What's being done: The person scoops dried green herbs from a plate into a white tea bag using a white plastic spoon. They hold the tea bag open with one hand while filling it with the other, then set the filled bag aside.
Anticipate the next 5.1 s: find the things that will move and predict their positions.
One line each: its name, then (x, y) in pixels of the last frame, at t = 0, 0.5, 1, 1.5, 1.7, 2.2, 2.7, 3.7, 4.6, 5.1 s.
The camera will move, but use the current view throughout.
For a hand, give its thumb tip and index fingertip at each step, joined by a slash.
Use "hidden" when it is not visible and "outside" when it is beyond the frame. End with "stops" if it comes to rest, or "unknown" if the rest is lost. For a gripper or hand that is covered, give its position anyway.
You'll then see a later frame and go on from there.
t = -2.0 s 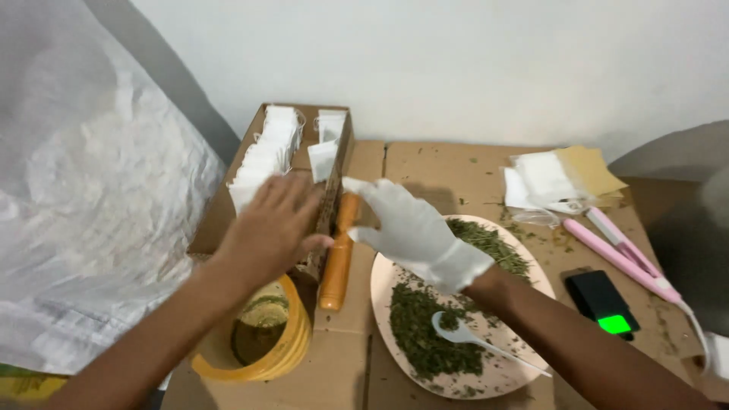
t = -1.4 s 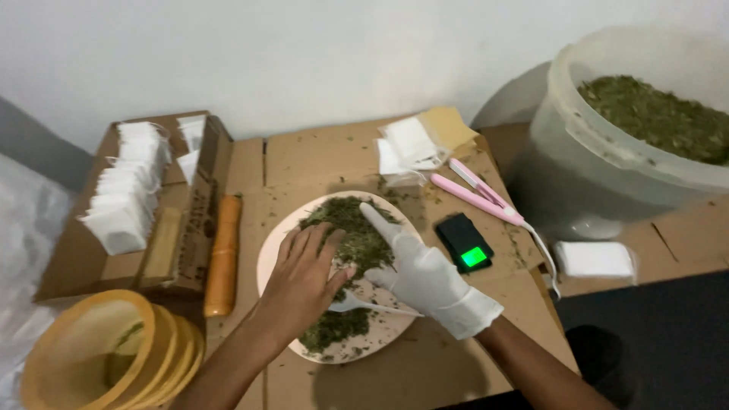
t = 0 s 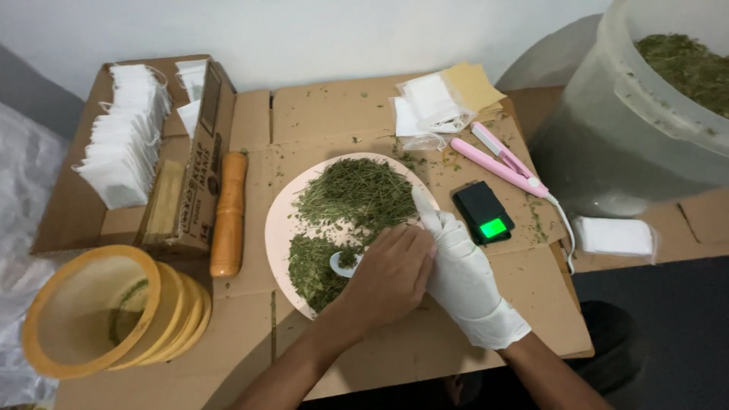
white drawstring tea bag: hidden hidden hidden (415, 135) (413, 135) (349, 235) (331, 259) (341, 264) (338, 255) (345, 264)
left hand: (431, 251)/(431, 254) (443, 250)/(438, 244) (402, 153)/(400, 145) (392, 145)/(398, 138) (396, 148)/(400, 147) (347, 207)/(348, 202) (325, 235)/(329, 231) (332, 240)/(338, 246) (349, 261)/(354, 255) (337, 249)/(343, 247)
right hand: (407, 255)/(409, 220) (417, 236)/(421, 216) (450, 160)/(448, 150) (411, 145)/(420, 134) (401, 146)/(416, 140) (365, 224)/(364, 220) (343, 251)/(340, 238) (352, 262)/(342, 257) (371, 268)/(357, 276) (358, 257)/(348, 253)

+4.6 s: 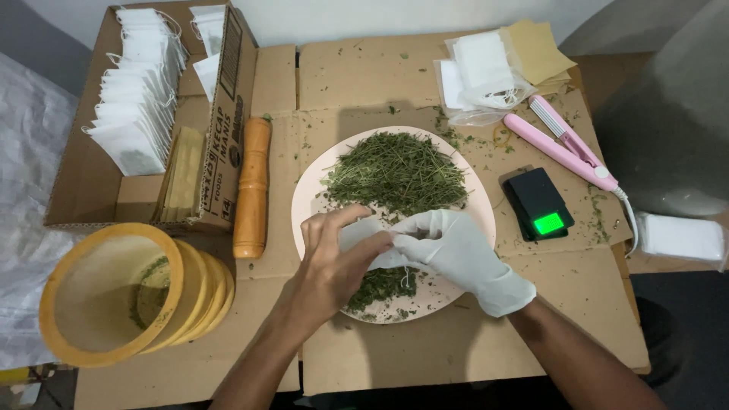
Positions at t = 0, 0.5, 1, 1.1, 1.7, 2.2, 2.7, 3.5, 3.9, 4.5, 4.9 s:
white plastic spoon: hidden hidden hidden hidden hidden hidden hidden hidden hidden (402, 259) (407, 244)
white drawstring tea bag: (369, 240) (377, 252) (371, 250) (372, 252) (374, 248) (378, 247) (386, 258) (387, 268) (377, 254) (326, 237) (330, 242)
left hand: (381, 247)/(388, 242) (371, 237)/(379, 236) (362, 240)/(381, 239) (365, 240)/(384, 238) (374, 240)/(381, 236) (369, 240)/(377, 240) (378, 249)/(386, 249) (414, 305)/(402, 240) (392, 275)/(384, 236) (350, 244)/(338, 211) (357, 252)/(342, 210)
right hand: (404, 256)/(388, 263) (390, 242)/(380, 238) (380, 261)/(369, 244) (379, 265)/(369, 247) (377, 261)/(375, 248) (373, 270)/(375, 263) (378, 260)/(384, 260) (398, 273)/(408, 267) (373, 266)/(384, 260) (426, 282)/(430, 271) (434, 265)/(439, 250)

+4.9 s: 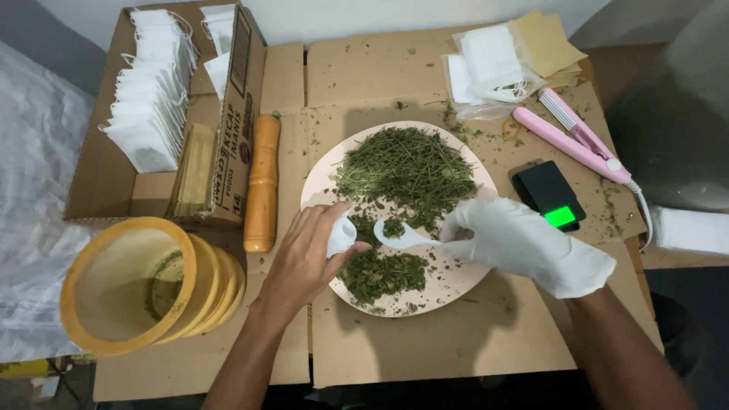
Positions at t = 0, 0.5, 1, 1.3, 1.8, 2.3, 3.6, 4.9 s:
white plastic spoon: (417, 239) (406, 237) (401, 238) (386, 225) (383, 198) (404, 206) (426, 207) (419, 206)
white drawstring tea bag: (341, 236) (354, 238) (367, 243) (364, 241) (357, 235) (350, 235) (336, 232) (338, 233)
left hand: (367, 246)/(352, 204) (378, 255)/(364, 206) (369, 263)/(371, 216) (370, 254)/(370, 216) (372, 244)/(362, 213) (370, 235)/(358, 209) (361, 239)/(345, 202) (365, 243)/(348, 202)
right hand: (444, 259)/(448, 245) (433, 249)/(438, 238) (413, 246)/(429, 243) (388, 227)/(395, 216) (361, 206)/(353, 198) (415, 204)/(408, 199) (440, 184)/(436, 203) (420, 195)/(431, 215)

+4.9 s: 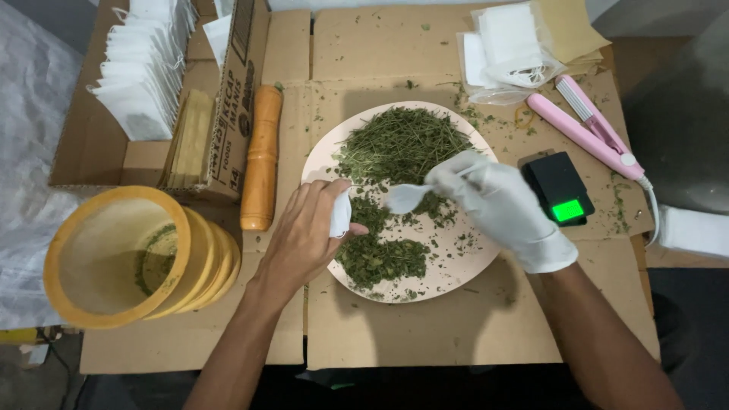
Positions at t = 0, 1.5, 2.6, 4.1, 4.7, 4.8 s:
white plastic spoon: (426, 189) (426, 198) (416, 198) (439, 204) (441, 214) (438, 212)
left hand: (368, 225)/(352, 182) (374, 241)/(354, 193) (369, 234)/(352, 198) (375, 229)/(350, 189) (382, 236)/(359, 189) (382, 238)/(360, 189)
right hand: (429, 178)/(438, 200) (440, 172)/(431, 193) (436, 175)/(425, 194) (449, 179)/(443, 196) stops

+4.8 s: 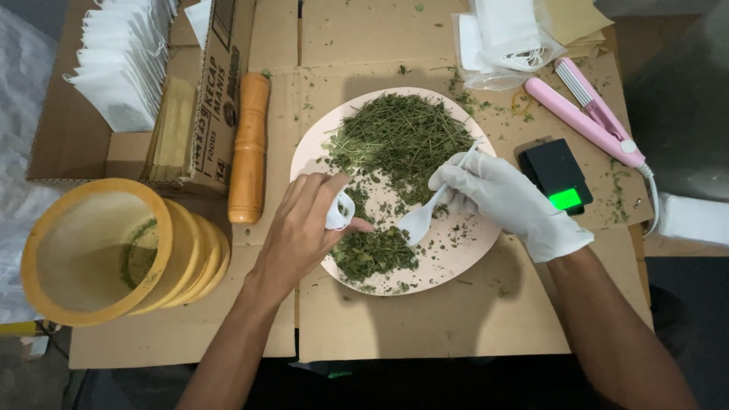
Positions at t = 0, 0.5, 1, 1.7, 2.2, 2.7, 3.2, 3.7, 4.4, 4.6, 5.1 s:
white plastic spoon: (433, 202) (412, 204) (427, 183) (385, 192) (363, 209) (432, 204) (427, 221) (426, 229) (435, 234) (437, 230) (451, 219)
right hand: (442, 171)/(439, 197) (424, 185)/(416, 205) (451, 154)/(436, 173) (402, 171)/(390, 177) (372, 228)/(386, 224) (448, 180)/(436, 199) (465, 210)/(445, 210) (454, 217)/(435, 227) (461, 225)/(444, 227) (465, 220)/(448, 227) (463, 193)/(453, 217)

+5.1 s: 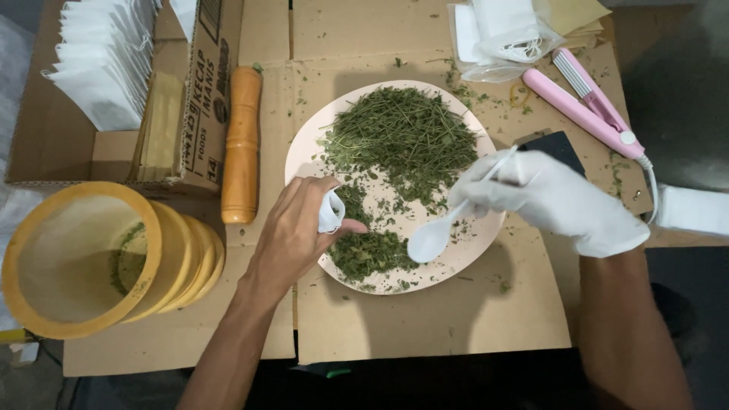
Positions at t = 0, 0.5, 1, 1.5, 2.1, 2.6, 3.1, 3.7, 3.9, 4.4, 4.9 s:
white plastic spoon: (451, 216) (450, 201) (460, 182) (467, 178) (473, 168) (479, 178) (480, 171) (456, 181) (451, 182) (452, 163) (443, 161)
right hand: (464, 190)/(454, 214) (470, 179)/(451, 195) (473, 160)/(490, 199) (480, 156)/(500, 193) (480, 143)/(484, 178) (491, 156)/(482, 181) (483, 150)/(501, 190) (465, 168)/(457, 183) (461, 171)/(451, 179) (465, 148)/(471, 176) (452, 155)/(454, 168)

